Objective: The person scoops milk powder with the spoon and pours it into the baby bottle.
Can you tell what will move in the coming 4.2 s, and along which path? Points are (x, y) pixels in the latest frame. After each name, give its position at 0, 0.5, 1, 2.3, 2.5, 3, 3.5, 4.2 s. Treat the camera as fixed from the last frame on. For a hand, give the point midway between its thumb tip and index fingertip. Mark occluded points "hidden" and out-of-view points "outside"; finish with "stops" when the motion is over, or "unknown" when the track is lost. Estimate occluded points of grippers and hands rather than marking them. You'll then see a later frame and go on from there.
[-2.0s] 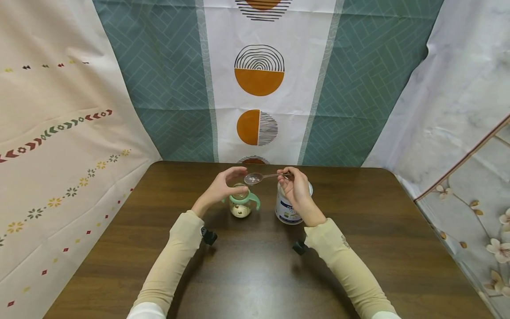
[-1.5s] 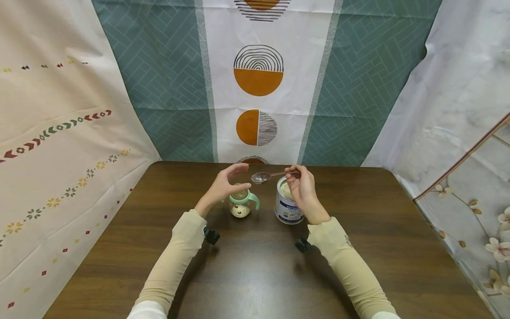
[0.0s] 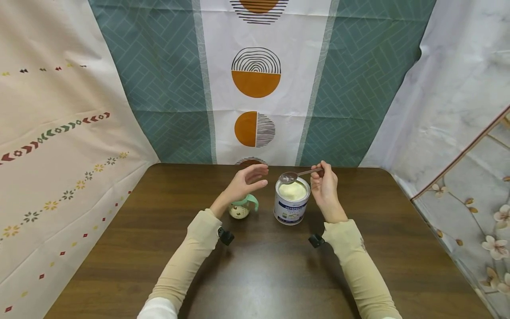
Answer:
metal spoon: (302, 174) (308, 174) (309, 174) (308, 183) stops
left hand: (265, 175) (273, 179) (278, 184) (287, 187) stops
right hand: (318, 163) (325, 164) (326, 162) (319, 170) (318, 170) (324, 170) (326, 170) (322, 174)

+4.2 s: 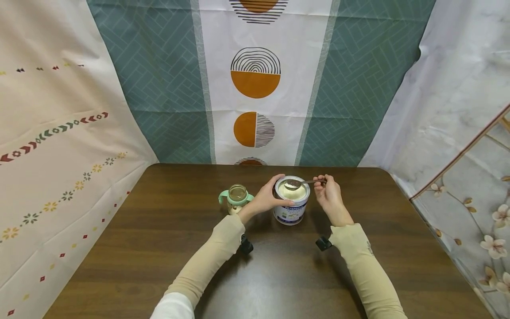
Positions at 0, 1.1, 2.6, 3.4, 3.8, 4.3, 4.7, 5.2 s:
metal spoon: (305, 183) (300, 180) (293, 178) (286, 176) (282, 177) (279, 178) (275, 178) (273, 178)
left hand: (286, 188) (284, 190) (275, 184) (266, 182) (260, 181) (257, 180) (252, 180) (247, 180)
right hand: (321, 176) (317, 174) (312, 170) (305, 169) (300, 170) (297, 170) (292, 170) (291, 170)

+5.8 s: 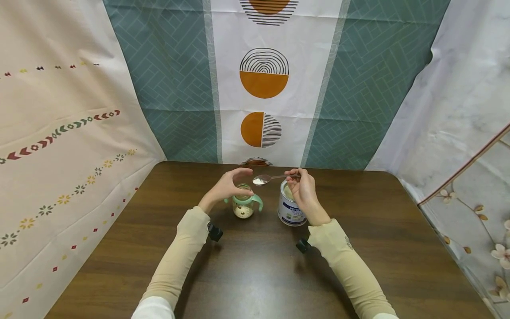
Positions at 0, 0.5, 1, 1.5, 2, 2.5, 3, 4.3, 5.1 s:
metal spoon: (276, 177) (270, 180) (263, 181) (257, 183) (255, 186) (256, 186) (265, 182) (301, 175) (311, 181)
left hand: (250, 183) (248, 187) (248, 190) (248, 191) (248, 193) stops
right hand: (293, 170) (285, 172) (277, 172) (268, 175) (262, 180) (265, 179) (281, 173) (321, 167) (328, 171)

